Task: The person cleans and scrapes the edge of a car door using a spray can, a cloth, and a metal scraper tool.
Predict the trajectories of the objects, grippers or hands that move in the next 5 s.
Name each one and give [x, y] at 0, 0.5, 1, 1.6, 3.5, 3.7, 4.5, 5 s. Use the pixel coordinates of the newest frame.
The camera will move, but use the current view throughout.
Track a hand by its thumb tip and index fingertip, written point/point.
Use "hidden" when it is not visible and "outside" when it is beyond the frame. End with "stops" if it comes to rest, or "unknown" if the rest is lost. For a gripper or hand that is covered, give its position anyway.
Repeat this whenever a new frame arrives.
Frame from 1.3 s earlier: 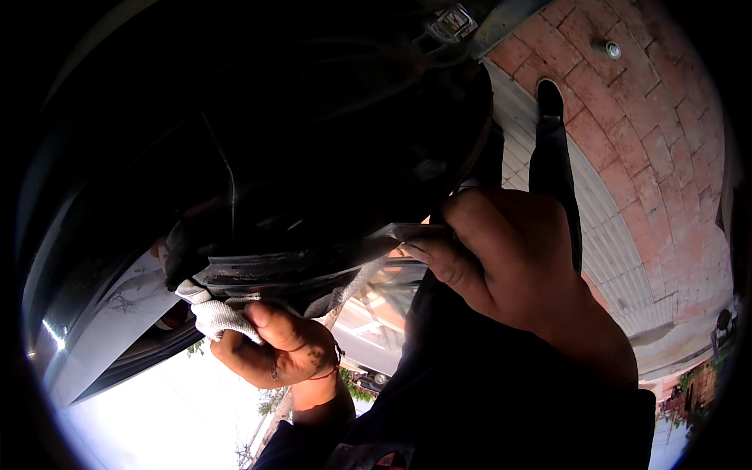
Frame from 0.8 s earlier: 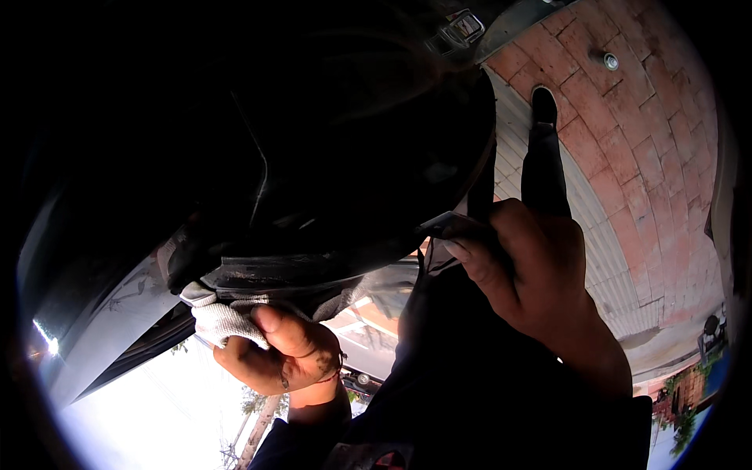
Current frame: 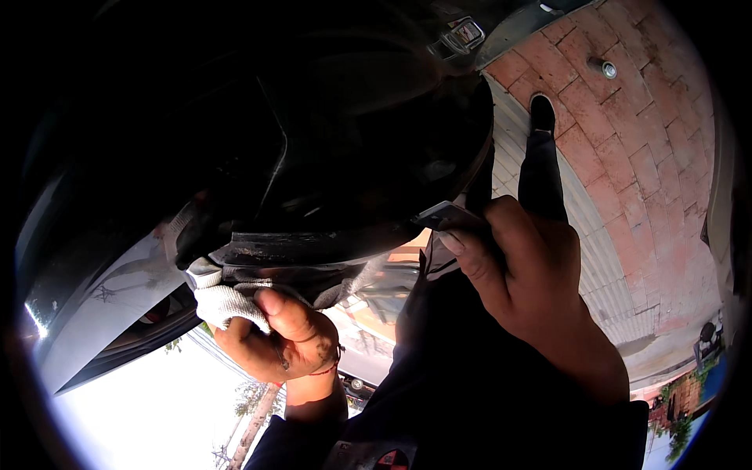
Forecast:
white cloth: [228, 302] [270, 234] [397, 171] [393, 172] [446, 350] [445, 319] [413, 281] [412, 290]
metal scraper tool: [456, 219] [620, 241] [704, 273] [711, 295] [566, 305] [460, 236] [373, 228] [365, 229]
left hand: [270, 287]/[249, 299] [323, 236]/[295, 233] [460, 187]/[428, 162] [450, 182]/[397, 159] [397, 352]/[397, 321] [398, 292]/[395, 254] [329, 245]/[362, 242] [325, 247]/[355, 241]
right hand: [444, 238]/[475, 231] [625, 225]/[610, 234] [719, 251]/[702, 257] [722, 283]/[707, 281] [496, 266]/[521, 280] [377, 199]/[436, 223] [354, 213]/[415, 209] [351, 220]/[411, 214]

